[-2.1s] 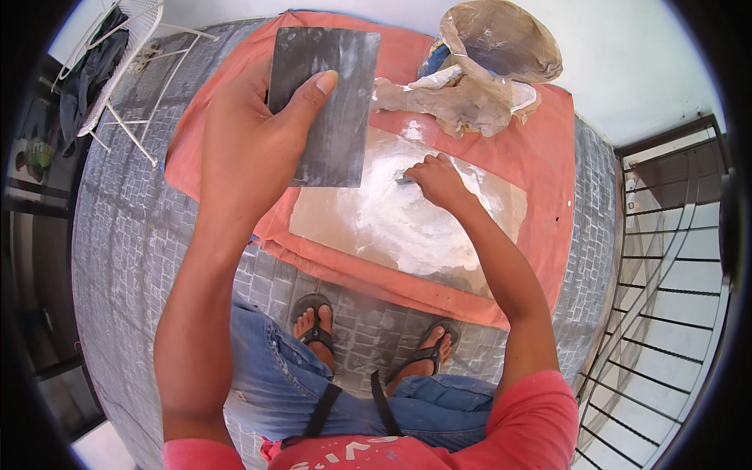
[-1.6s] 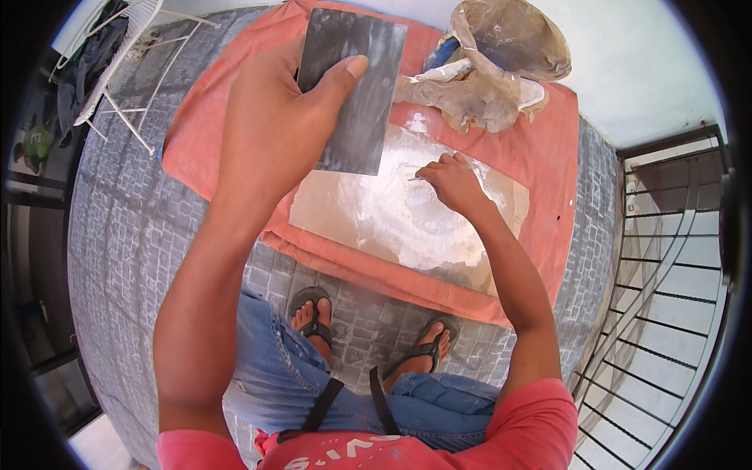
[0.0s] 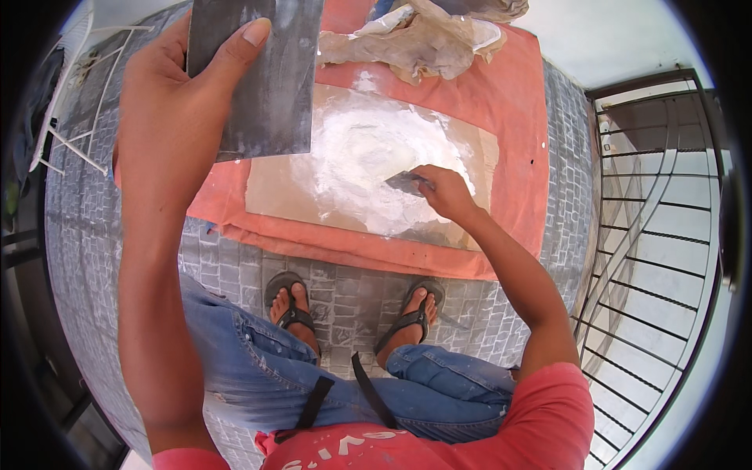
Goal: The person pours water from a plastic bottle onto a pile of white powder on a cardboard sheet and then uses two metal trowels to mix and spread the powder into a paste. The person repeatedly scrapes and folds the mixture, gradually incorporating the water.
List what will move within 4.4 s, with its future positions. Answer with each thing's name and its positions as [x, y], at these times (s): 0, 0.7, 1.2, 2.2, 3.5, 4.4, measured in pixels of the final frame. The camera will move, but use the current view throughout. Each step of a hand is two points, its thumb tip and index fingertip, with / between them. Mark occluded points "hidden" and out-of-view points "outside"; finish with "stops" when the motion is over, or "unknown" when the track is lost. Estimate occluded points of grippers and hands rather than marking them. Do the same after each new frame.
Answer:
large rectangular metal trowel blade: [259, 73] [296, 73] [288, 68] [344, 184] [348, 169] [295, 37]
small dark metal trowel blade: [407, 183] [421, 219] [434, 224] [408, 185] [395, 161] [445, 190]
left hand: [260, 30]/[246, 34] [300, 37]/[286, 32] [296, 25]/[287, 26] [330, 174]/[330, 176] [336, 152]/[335, 154] [257, 11]/[263, 17]
right hand: [422, 183]/[418, 175] [424, 219]/[431, 216] [436, 226]/[440, 220] [414, 187]/[413, 181] [409, 177]/[402, 159] [452, 185]/[449, 184]

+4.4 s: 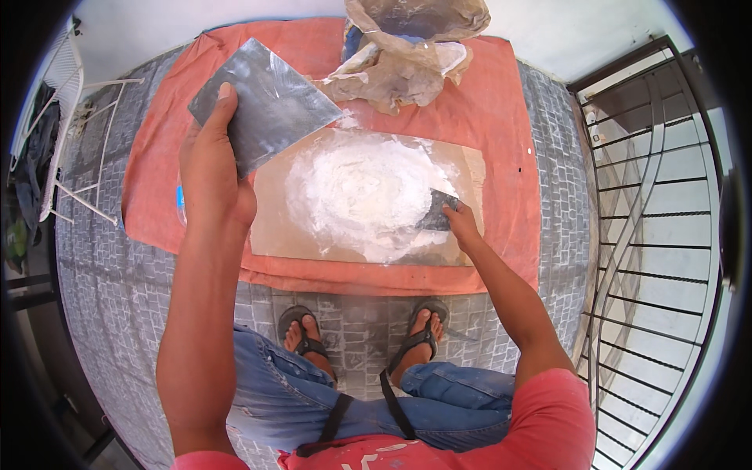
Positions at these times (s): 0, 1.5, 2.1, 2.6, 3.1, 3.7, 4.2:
small dark metal trowel blade: [437, 211] [403, 192] [374, 192] [398, 197] [387, 176] [346, 182] hidden
left hand: [228, 88]/[237, 87] [224, 81]/[240, 83] [220, 79]/[235, 81] stops
right hand: [443, 206]/[441, 204] [406, 180]/[409, 182] [387, 188]/[379, 188] [408, 191]/[402, 193] [403, 175]/[395, 174] [361, 185]/[353, 185] [371, 183]/[362, 186]

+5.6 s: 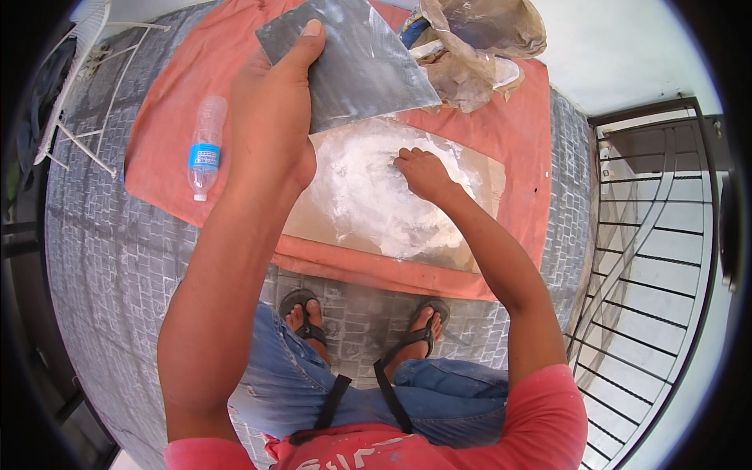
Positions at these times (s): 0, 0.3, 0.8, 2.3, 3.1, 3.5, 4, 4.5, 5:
large rectangular metal trowel blade: [349, 66] [348, 66] [341, 62] [342, 63] [328, 56] [341, 57] [341, 58] [331, 56] [337, 52]
small dark metal trowel blade: [398, 161] [371, 171] hidden [391, 173] [384, 183] [390, 182] [392, 180] [394, 179] [376, 172]
left hand: [314, 29]/[326, 37] [312, 30]/[325, 37] [303, 29]/[316, 33] [307, 26]/[318, 32] [287, 18]/[303, 21] [303, 21]/[317, 19] [303, 25]/[319, 23] [296, 21]/[309, 26] [301, 23]/[313, 29]
right hand: [410, 171]/[403, 168] [385, 173]/[380, 173] [389, 184]/[388, 186] [408, 177]/[400, 175] [397, 182]/[392, 183] [404, 184]/[392, 179] [399, 207]/[394, 207] [409, 188]/[398, 185] [393, 176]/[384, 174]

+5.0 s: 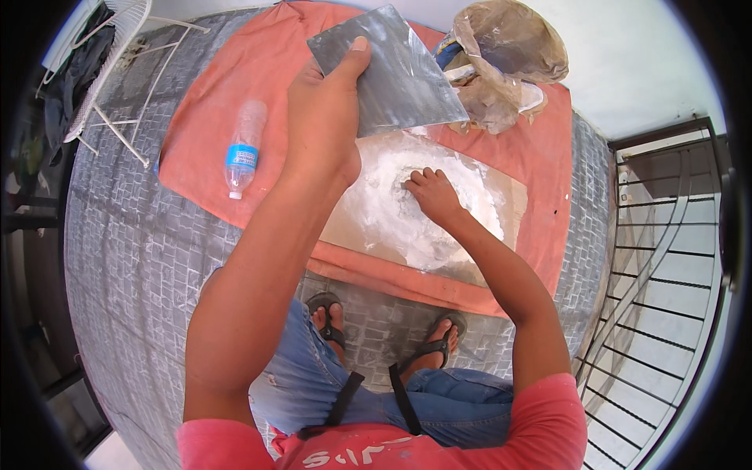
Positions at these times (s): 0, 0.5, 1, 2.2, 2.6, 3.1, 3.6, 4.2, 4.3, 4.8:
large rectangular metal trowel blade: [389, 73] [387, 78] [392, 80] [394, 81] [390, 79] [386, 79] [404, 89] [399, 87] [398, 86] [393, 91]
small dark metal trowel blade: [407, 186] [423, 187] [441, 191] [417, 196] [418, 196] [419, 194] [418, 200] [422, 194] [416, 204] [425, 201]
left hand: [361, 44]/[367, 50] [365, 44]/[371, 51] [366, 45]/[372, 51] [367, 46]/[372, 50] [363, 44]/[371, 49] [361, 47]/[367, 50] [380, 54]/[383, 57] [375, 51]/[382, 57] [375, 51]/[381, 58] [375, 57]/[376, 64]
right hand: [423, 191]/[414, 189] [437, 194]/[428, 190] [447, 194]/[446, 193] [426, 194]/[423, 197] [425, 195]/[425, 198] [435, 193]/[431, 195] [433, 205]/[423, 201] [439, 202]/[430, 201] stops

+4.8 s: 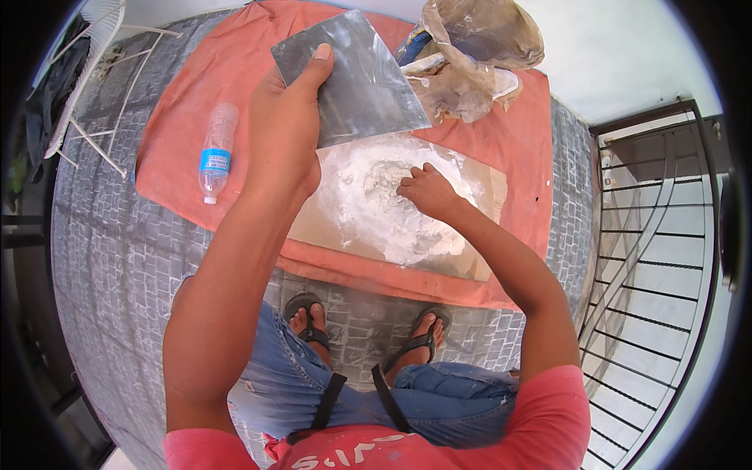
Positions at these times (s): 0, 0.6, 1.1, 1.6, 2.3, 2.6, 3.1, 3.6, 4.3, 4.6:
large rectangular metal trowel blade: [351, 82] [358, 164] [402, 231] [401, 213] [372, 198] [398, 233] [377, 224] [401, 208] [382, 194] [438, 226]
small dark metal trowel blade: [401, 194] [431, 182] [446, 196] [439, 224] [421, 220] [414, 193] [434, 191] [432, 197] [446, 191] [447, 182]
left hand: [329, 48]/[334, 56] [335, 153]/[339, 151] [383, 230]/[390, 227] [386, 211]/[386, 208] [360, 191]/[360, 188] [385, 222]/[383, 225] [359, 219]/[357, 218] [380, 207]/[386, 202] [366, 190]/[372, 188] [420, 215]/[425, 213]
right hand: [410, 192]/[404, 194] [434, 183]/[428, 177] [455, 190]/[445, 184] [446, 213]/[434, 207] [444, 236]/[431, 223] [425, 202]/[417, 187] [445, 189]/[439, 182] [448, 200]/[436, 185] [459, 181]/[453, 167] [443, 172]/[428, 176]

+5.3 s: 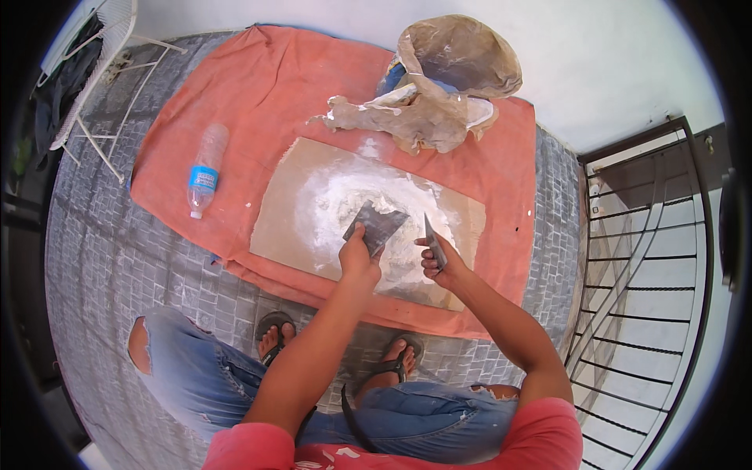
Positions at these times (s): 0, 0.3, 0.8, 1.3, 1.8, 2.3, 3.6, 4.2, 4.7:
large rectangular metal trowel blade: [376, 228] [410, 246] [367, 229] [366, 248] [292, 234] [321, 76] [339, 106] [328, 106] [331, 122]
small dark metal trowel blade: [434, 242] [428, 204] [431, 238] [385, 225] [430, 238] [446, 276] [378, 276] [376, 279] [356, 271]
left hand: [359, 223]/[364, 224] [394, 239]/[399, 241] [350, 221]/[354, 220] [354, 236]/[352, 235] [274, 221]/[275, 223] [288, 56]/[298, 60] [302, 76]/[318, 80] [286, 78]/[304, 81] [299, 96]/[316, 103]
right hand: [430, 230]/[416, 241] [430, 198]/[411, 213] [432, 227]/[429, 232] [401, 235]/[397, 229] [432, 232]/[428, 227] [454, 271]/[450, 271] [386, 271]/[386, 275] [384, 279]/[384, 281] [360, 268]/[360, 270]

